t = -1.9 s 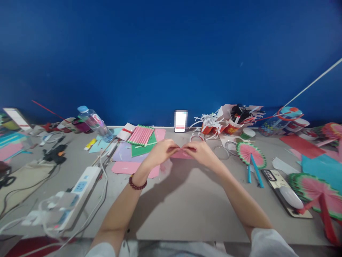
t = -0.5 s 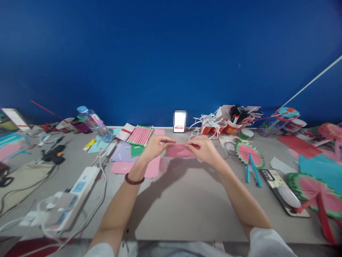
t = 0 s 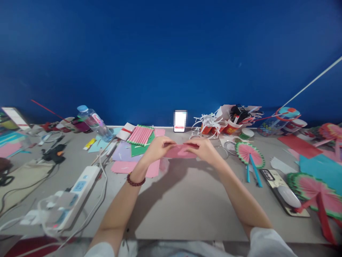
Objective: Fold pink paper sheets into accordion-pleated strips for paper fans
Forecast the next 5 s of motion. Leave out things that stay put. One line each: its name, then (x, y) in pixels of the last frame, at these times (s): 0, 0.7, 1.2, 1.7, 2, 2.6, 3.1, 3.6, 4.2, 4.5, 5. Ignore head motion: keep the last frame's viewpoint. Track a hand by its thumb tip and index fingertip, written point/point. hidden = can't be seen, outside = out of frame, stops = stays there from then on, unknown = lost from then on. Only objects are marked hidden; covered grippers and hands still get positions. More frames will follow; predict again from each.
pink paper sheet with green edge: (179, 151) (180, 151) (180, 150) (183, 149) (183, 149) (183, 148) (185, 144) (185, 145) (187, 147) (188, 150) (186, 155)
left hand: (177, 145)/(178, 147) (179, 147)/(179, 149) (178, 143)/(178, 146) (184, 144)/(186, 145) (182, 144)/(185, 144) (182, 144)/(185, 145) (182, 146)/(187, 145) (182, 145)/(186, 144) (182, 145)/(187, 143) (183, 145)/(187, 142) (183, 145)/(189, 140)
right hand: (185, 147)/(183, 147) (186, 146)/(184, 149) (190, 143)/(189, 143) (187, 145)/(185, 142) (188, 145)/(184, 145) (188, 145)/(184, 146) (191, 144)/(187, 146) (190, 145)/(187, 146) (192, 148)/(187, 146) stops

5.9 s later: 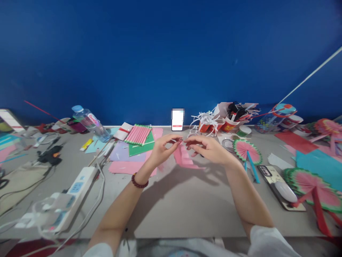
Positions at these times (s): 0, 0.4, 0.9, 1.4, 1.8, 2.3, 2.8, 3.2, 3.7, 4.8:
pink paper sheet with green edge: (183, 156) (184, 157) (172, 166) (174, 167) (168, 168) (166, 168) (172, 149) (172, 149) (178, 149) (172, 152)
left hand: (180, 143)/(183, 138) (181, 144)/(183, 144) (181, 147)/(184, 146) (180, 146)/(183, 146) (180, 146)/(184, 146) (180, 145)/(184, 143) (181, 146)/(184, 144) (179, 145)/(183, 145) (179, 145)/(182, 145) (176, 142)/(177, 143)
right hand: (191, 146)/(183, 142) (184, 146)/(184, 145) (183, 147)/(184, 145) (184, 147)/(184, 145) (184, 147)/(184, 145) (184, 145)/(184, 145) (182, 145)/(183, 145) (182, 146)/(183, 146) (182, 145)/(183, 145) (180, 148)/(179, 148)

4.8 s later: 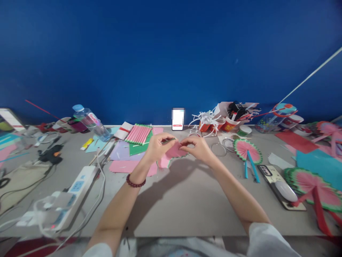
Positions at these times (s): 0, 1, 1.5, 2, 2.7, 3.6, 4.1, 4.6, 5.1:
pink paper sheet with green edge: (172, 151) (171, 151) (170, 152) (169, 151) (171, 146) (177, 143) (178, 142) (179, 143) (180, 144)
left hand: (177, 141)/(177, 142) (175, 141)/(174, 142) (172, 137)/(167, 142) unknown

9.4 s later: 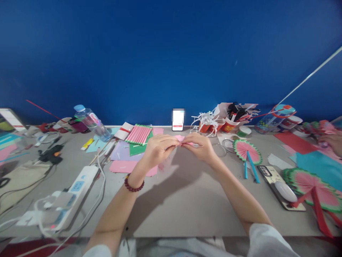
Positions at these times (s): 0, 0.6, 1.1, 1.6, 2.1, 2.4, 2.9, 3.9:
pink paper sheet with green edge: (180, 141) (177, 144) (175, 146) (172, 146) (174, 146) (175, 145) (178, 140) (178, 141)
left hand: (176, 145)/(181, 145) (180, 144)/(180, 144) (178, 141)/(179, 143) (172, 136)/(174, 141) (177, 142)/(178, 141) (176, 143)/(178, 143) stops

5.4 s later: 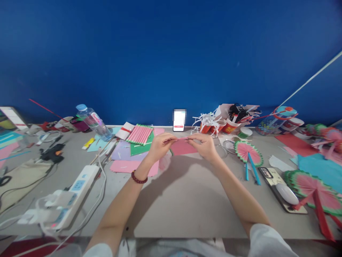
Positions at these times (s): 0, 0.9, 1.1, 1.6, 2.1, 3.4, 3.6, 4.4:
pink paper sheet with green edge: (182, 146) (188, 149) (189, 151) (188, 155) (187, 154) (184, 155) stops
right hand: (186, 140)/(184, 140) (187, 144)/(182, 144) (186, 145)/(182, 145) (185, 145)/(182, 146) (185, 145)/(183, 147) (187, 142)/(185, 143) (187, 142)/(186, 143) (186, 143)/(182, 145)

